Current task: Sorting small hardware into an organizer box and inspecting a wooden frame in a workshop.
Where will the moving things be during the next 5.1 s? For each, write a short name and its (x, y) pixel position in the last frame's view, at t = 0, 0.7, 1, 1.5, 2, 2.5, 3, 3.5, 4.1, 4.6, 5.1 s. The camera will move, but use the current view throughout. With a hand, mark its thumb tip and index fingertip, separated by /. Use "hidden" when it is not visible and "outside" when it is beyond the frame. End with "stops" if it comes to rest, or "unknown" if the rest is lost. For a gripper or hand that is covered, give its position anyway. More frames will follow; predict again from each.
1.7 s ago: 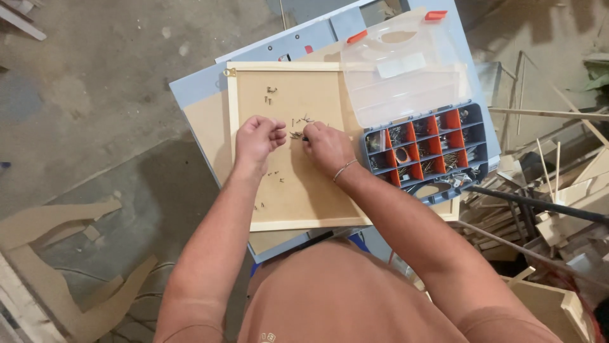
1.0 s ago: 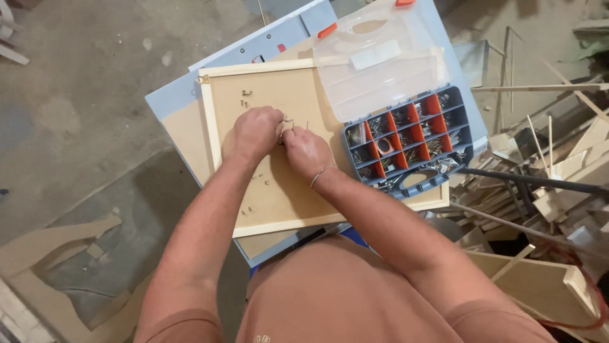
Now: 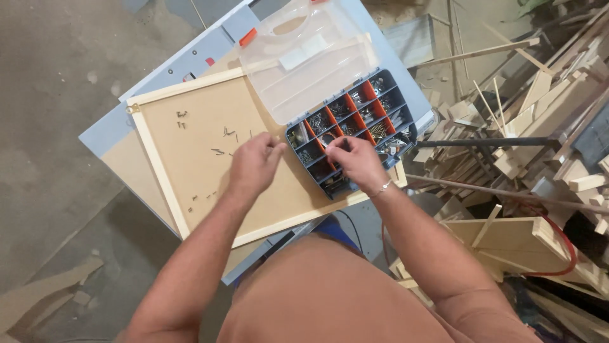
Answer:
black magnetic pickup tool: (343, 146) (336, 155) (332, 147) (347, 149) (378, 138) (367, 150) (282, 170) (275, 190) (249, 137) (233, 139) (338, 150)
bunch of thin nails: (229, 133) (229, 133) (229, 133) (229, 133) (229, 133) (229, 133) (229, 133) (229, 133) (229, 133) (225, 141) (316, 147)
left hand: (287, 148)/(277, 151) (317, 147)/(318, 154) (298, 147)/(307, 154) (278, 136)/(305, 141) (325, 115)/(342, 120) (307, 131)/(315, 126) (200, 115)/(184, 116) (188, 118)/(178, 125) (188, 131)/(181, 132) (183, 132)/(171, 128) (298, 161)/(284, 129)
right hand: (329, 154)/(327, 152) (322, 152)/(320, 149) (319, 148)/(318, 150) (331, 149)/(333, 151) (361, 133)/(359, 137) (354, 143)/(345, 144) (270, 167)/(265, 178) (270, 167)/(270, 184) (242, 138)/(245, 135) (236, 139)/(231, 136) (347, 148)/(340, 145)

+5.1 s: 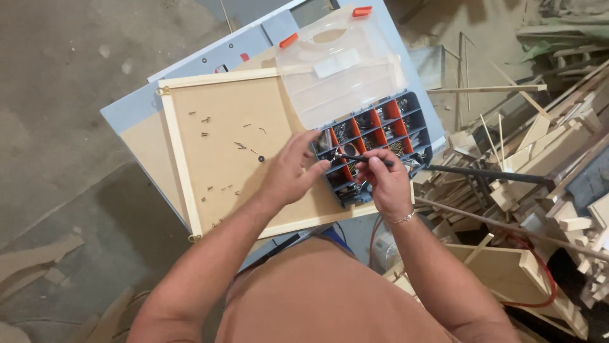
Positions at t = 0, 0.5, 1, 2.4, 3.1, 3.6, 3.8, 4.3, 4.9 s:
black magnetic pickup tool: (364, 159) (379, 147) (352, 152) (374, 134) (251, 135) (255, 146) (258, 146) (414, 126) (482, 136)
bunch of thin nails: (337, 153) (350, 140) hidden hidden hidden hidden hidden hidden hidden
bunch of dark screws: (240, 146) (240, 146) (240, 146) (240, 146) (240, 146) (250, 148) (250, 147) (382, 125) (445, 130)
left hand: (330, 164)/(320, 132) (322, 141)/(331, 139) (333, 153)/(335, 150) (331, 138)/(328, 137) (293, 199)/(288, 197) (252, 166)/(252, 164) (267, 169)/(264, 168) (342, 158)/(338, 155) (415, 123)/(418, 112)
right hand: (373, 159)/(366, 155) (381, 147)/(375, 142) (349, 152)/(344, 146) (384, 138)/(380, 132) (244, 140)/(244, 133) (252, 148)/(249, 144) (256, 148)/(253, 143) (422, 125)/(419, 121) (495, 134)/(491, 132)

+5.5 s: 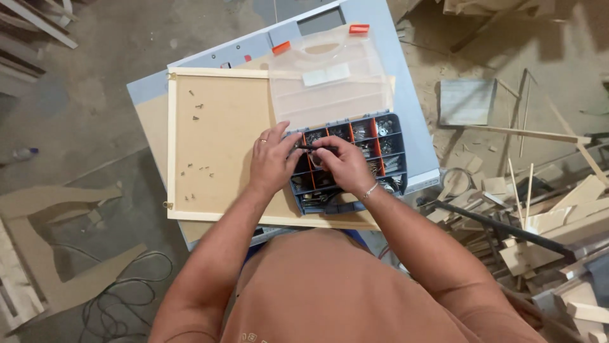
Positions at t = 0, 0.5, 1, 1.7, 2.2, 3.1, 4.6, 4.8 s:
black magnetic pickup tool: (318, 149) (315, 148) (319, 139) (200, 121) (176, 96) (272, 167) (401, 137) (409, 142)
bunch of short brass screws: (197, 107) (197, 107) (197, 107) (197, 107) (185, 101) (271, 167) hidden hidden
left hand: (299, 153)/(299, 136) (299, 149)/(295, 144) (294, 146)/(289, 145) (245, 156)/(241, 154) (176, 160)/(173, 161) (247, 157)/(265, 157) (267, 135)/(290, 134) (278, 110)/(273, 112)
right hand: (318, 149)/(313, 142) (320, 151)/(314, 143) (323, 142)/(318, 135) (200, 122)/(197, 117) (177, 98)/(176, 95) (297, 166)/(286, 164) (422, 131)/(410, 131) (417, 130)/(411, 136)

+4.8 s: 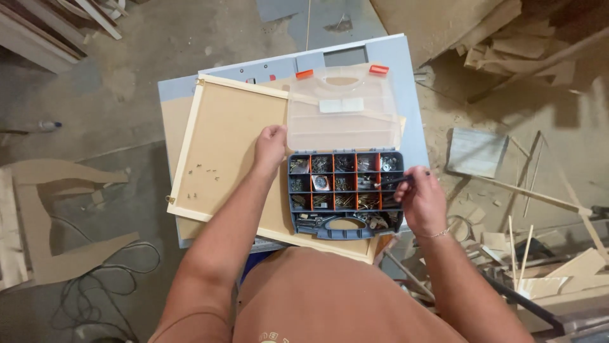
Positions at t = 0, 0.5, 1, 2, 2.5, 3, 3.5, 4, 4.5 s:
plastic organizer box with clear lid: (344, 179) (345, 182) (361, 183) (354, 185) (344, 198) (340, 186) stops
black magnetic pickup tool: (404, 178) (372, 223) (377, 220) (347, 260) (327, 285) (208, 183) (180, 168) (192, 159) (197, 159)
bunch of small screws: (209, 171) (209, 171) (209, 171) (209, 171) (209, 171) (209, 171) (196, 169) (209, 160) (208, 158)
left hand: (286, 127)/(282, 128) (298, 101)/(291, 105) (294, 194)/(301, 181) (295, 228)/(299, 214) (272, 234)/(286, 229) (233, 243)/(232, 239) (159, 204)/(158, 204) (137, 171)/(145, 171) (170, 175)/(173, 172)
right hand: (414, 168)/(407, 173) (372, 230)/(366, 217) (384, 224)/(383, 219) (375, 228)/(380, 229) (334, 291)/(326, 282) (211, 187)/(211, 181) (184, 170)/(183, 166) (203, 155)/(202, 153) (207, 160)/(206, 156)

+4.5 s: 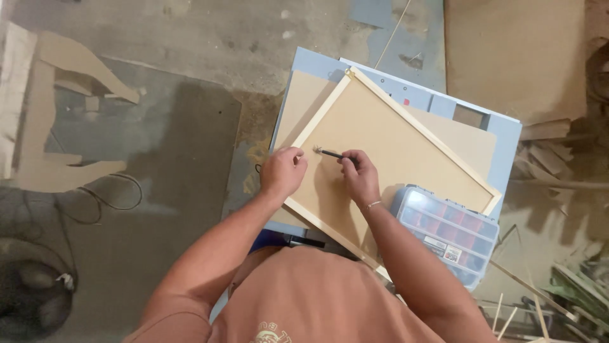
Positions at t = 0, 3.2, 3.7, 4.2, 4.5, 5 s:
plastic organizer box with clear lid: (443, 236) hidden (270, 126) (3, 60) outside outside

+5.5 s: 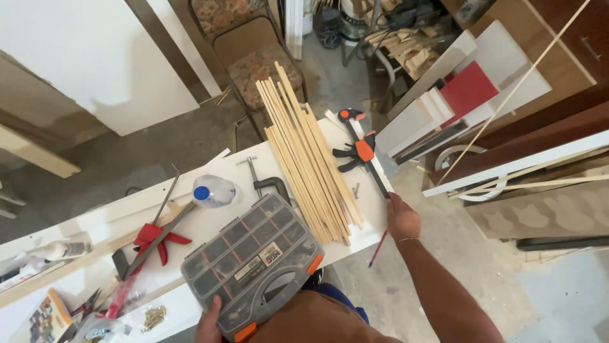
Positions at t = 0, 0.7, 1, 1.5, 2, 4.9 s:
plastic organizer box with clear lid: (252, 265) (287, 237) (320, 205) (339, 187) (335, 183) (330, 192)
black and orange bar clamp: (365, 152) (374, 151) (360, 155) (372, 140) stops
red pencil: (378, 249) hidden hidden hidden hidden (267, 225)
left hand: (216, 294)/(227, 286) (251, 259)/(259, 253) (287, 223)/(290, 223) (314, 207)/(305, 217) (298, 245)/(291, 238) unknown
right hand: (391, 202)/(391, 195) (395, 205)/(398, 197) (385, 211)/(387, 202) (392, 197)/(389, 195) (402, 193)/(396, 193) (274, 245)/(282, 239)

